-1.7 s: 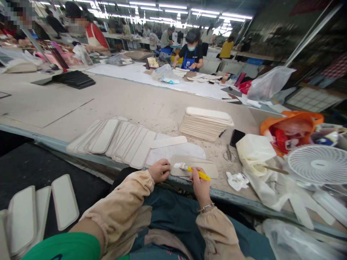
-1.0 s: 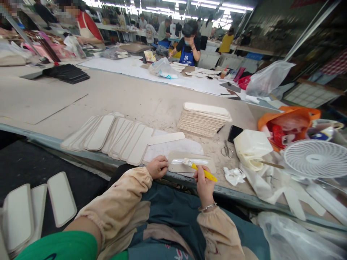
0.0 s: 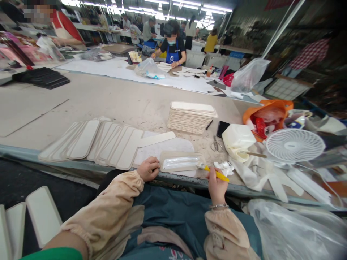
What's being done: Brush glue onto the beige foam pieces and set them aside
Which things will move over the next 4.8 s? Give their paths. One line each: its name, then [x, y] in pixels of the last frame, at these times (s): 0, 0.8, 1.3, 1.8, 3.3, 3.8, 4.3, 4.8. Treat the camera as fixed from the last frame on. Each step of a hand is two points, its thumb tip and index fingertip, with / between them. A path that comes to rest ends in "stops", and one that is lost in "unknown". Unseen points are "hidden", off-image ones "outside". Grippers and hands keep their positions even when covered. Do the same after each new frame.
yellow-handled glue brush: [213, 172] [211, 169] [216, 167] [206, 174] [184, 176] [203, 175] [194, 175] [189, 173]
right hand: [211, 167]/[209, 170] [208, 165]/[207, 167] [215, 162]/[213, 165] [206, 170]/[204, 172] [183, 175]/[180, 177] [202, 171]/[201, 173] [192, 172]/[190, 173] [187, 174]/[186, 171]

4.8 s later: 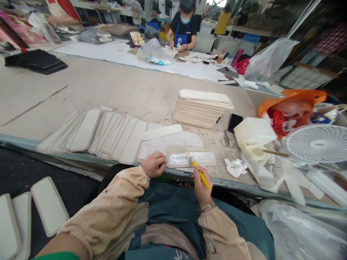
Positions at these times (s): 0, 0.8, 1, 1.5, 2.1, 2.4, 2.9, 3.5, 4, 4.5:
yellow-handled glue brush: [198, 171] [198, 170] [196, 169] [190, 169] [189, 169] [187, 171] [185, 172] stops
right hand: [196, 172]/[195, 169] [197, 171]/[195, 168] [194, 171]/[192, 167] [187, 171]/[186, 167] [186, 172]/[185, 168] [184, 175]/[183, 170] [183, 176]/[180, 171] [182, 176]/[180, 171] stops

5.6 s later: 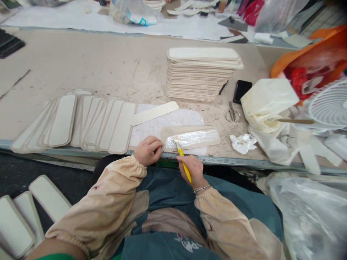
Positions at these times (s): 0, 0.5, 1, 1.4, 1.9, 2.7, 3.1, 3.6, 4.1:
yellow-handled glue brush: [182, 157] [182, 158] [183, 159] [182, 159] [182, 159] [197, 155] [194, 155] [200, 152] [187, 150]
right hand: [180, 163]/[176, 159] [180, 163]/[176, 160] [180, 164]/[175, 160] [180, 164]/[175, 160] [180, 163]/[175, 160] [197, 156]/[194, 153] [193, 156]/[190, 153] [202, 151]/[199, 150] [186, 147]/[184, 148]

